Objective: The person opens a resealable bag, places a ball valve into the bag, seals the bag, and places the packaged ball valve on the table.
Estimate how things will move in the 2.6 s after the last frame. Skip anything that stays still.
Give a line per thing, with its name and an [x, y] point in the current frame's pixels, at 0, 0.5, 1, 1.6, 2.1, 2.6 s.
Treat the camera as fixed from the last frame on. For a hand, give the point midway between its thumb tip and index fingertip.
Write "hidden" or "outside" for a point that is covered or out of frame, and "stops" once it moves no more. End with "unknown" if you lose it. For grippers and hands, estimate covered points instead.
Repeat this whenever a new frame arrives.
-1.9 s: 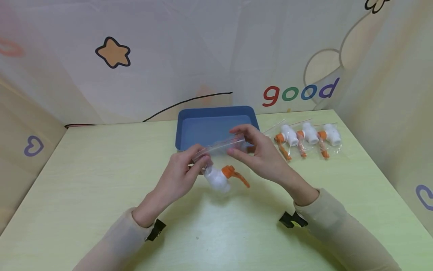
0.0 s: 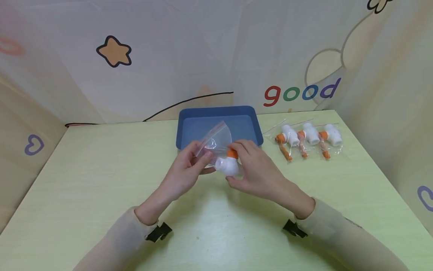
white and orange ball valve in clear resealable bag: [225, 158] [239, 159] [259, 165] [283, 166] [299, 166] [309, 162]
left hand: [215, 151] [220, 164] [221, 176] [215, 177] [213, 178] [211, 177]
right hand: [229, 161] [242, 163] [261, 168] [282, 170] [297, 174] [304, 174]

